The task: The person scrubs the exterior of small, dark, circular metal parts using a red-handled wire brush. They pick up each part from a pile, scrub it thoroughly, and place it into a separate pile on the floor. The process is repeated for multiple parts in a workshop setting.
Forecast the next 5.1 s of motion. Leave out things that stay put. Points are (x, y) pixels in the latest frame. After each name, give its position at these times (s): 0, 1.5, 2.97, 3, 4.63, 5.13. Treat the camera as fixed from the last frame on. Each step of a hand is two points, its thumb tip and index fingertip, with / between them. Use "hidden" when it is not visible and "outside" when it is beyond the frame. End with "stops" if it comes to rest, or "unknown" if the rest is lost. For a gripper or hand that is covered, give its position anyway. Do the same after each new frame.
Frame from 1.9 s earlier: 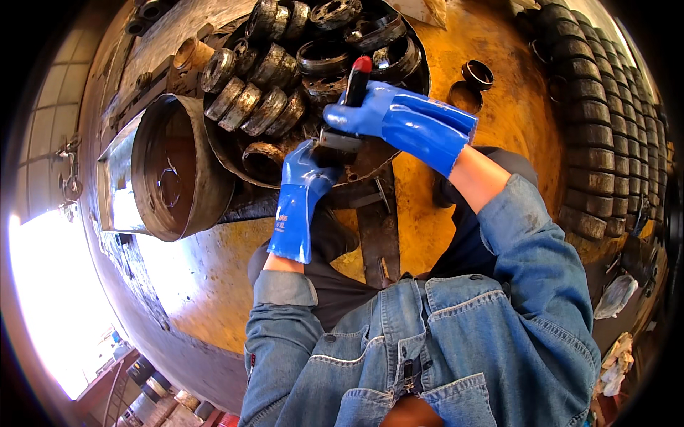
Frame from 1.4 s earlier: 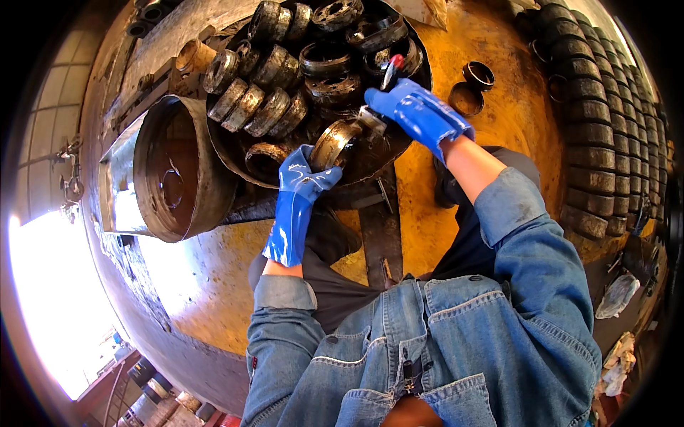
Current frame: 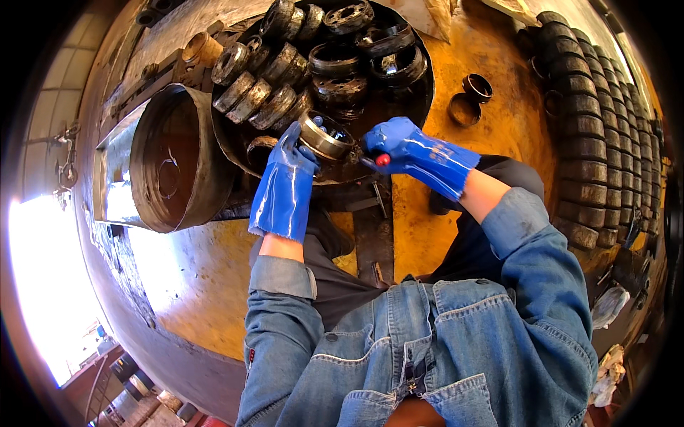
red-handled wire brush: (373, 161) (378, 105) (359, 127) (358, 128) (336, 130) (344, 144)
shiny metal bearing ring: (326, 137) (325, 143) (321, 149) (321, 149) (310, 150) (318, 146)
left hand: (290, 126)/(303, 123) (288, 129)/(306, 131) (297, 125)/(307, 131) (298, 126)/(307, 131) (319, 165)/(299, 145) (322, 149)/(308, 144)
right hand: (373, 158)/(375, 151) (365, 110)/(378, 107) (344, 134)/(356, 139) (345, 134)/(356, 140) (327, 145)/(328, 151) (345, 151)/(351, 145)

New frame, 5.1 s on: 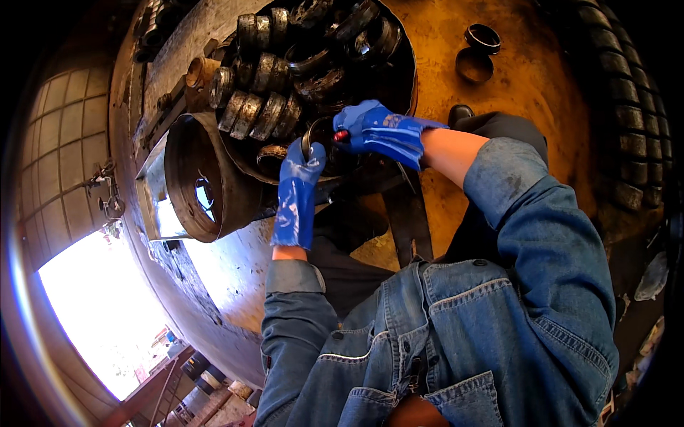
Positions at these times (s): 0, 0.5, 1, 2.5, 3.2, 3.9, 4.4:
red-handled wire brush: (340, 137) (330, 131) (329, 124) (339, 122) (333, 125) (332, 126) (342, 123)
shiny metal bearing ring: (318, 143) (310, 150) (301, 148) (308, 148) (305, 151) (305, 149) (310, 152)
left hand: (321, 146)/(310, 143) (305, 135)/(293, 134) (311, 154)/(282, 151) (314, 157)/(286, 152) (307, 163)/(281, 161) (314, 163)/(290, 161) (304, 150)/(304, 148)
right hand: (341, 144)/(349, 135) (316, 148)/(331, 151) (321, 139)/(331, 136) (328, 142)/(335, 147) (321, 148)/(333, 145) (322, 145)/(335, 139) (342, 133)/(351, 125)

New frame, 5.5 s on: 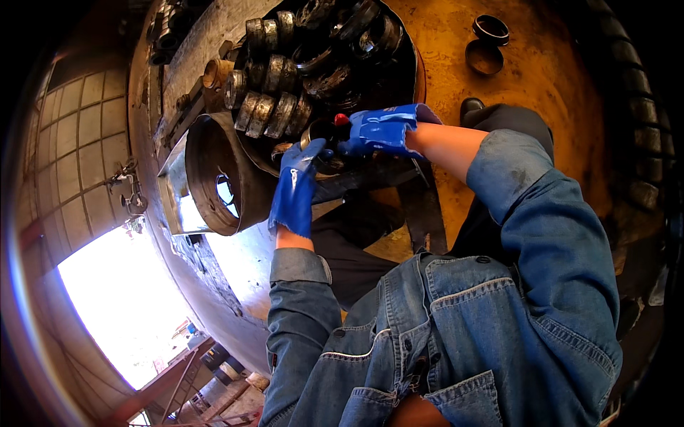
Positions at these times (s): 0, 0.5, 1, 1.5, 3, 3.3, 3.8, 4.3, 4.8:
red-handled wire brush: (340, 128) (339, 136) (364, 155) (353, 118) (350, 60) (353, 72) (363, 90) (353, 98) (341, 98)
shiny metal bearing ring: (320, 143) (324, 149) (329, 152) (329, 132) (348, 138) (352, 130) (354, 121) (340, 132) (327, 141)
left hand: (322, 141)/(322, 137) (309, 155)/(320, 133) (305, 162)/(316, 130) (342, 133)/(334, 133) (365, 161)/(346, 153) (372, 152)/(355, 144) (377, 146)/(358, 137) (361, 161)/(343, 151) (349, 154)/(329, 154)
right hand: (346, 148)/(358, 147) (330, 145)/(331, 134) (366, 159)/(361, 150) (377, 122)/(373, 113) (337, 73)/(358, 73) (354, 85)/(367, 75) (359, 98)/(369, 81) (350, 107)/(360, 98) (353, 106)/(357, 96)

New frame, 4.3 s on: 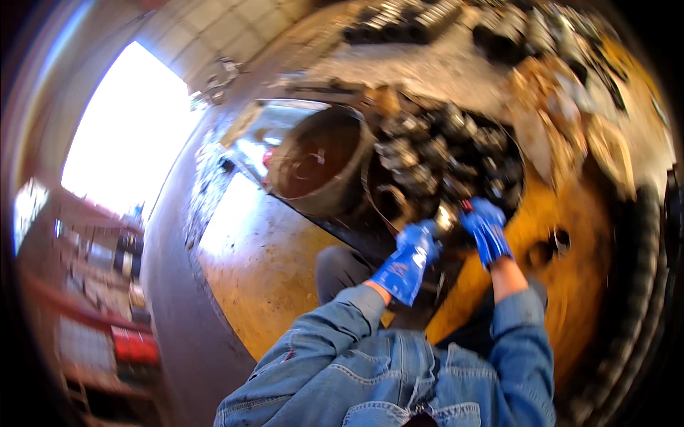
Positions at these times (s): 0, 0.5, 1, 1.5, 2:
red-handled wire brush: (467, 208) (464, 202) (458, 198) stops
shiny metal bearing ring: (445, 219) (433, 216) stops
left hand: (439, 246)/(434, 231) (438, 235)/(425, 224) stops

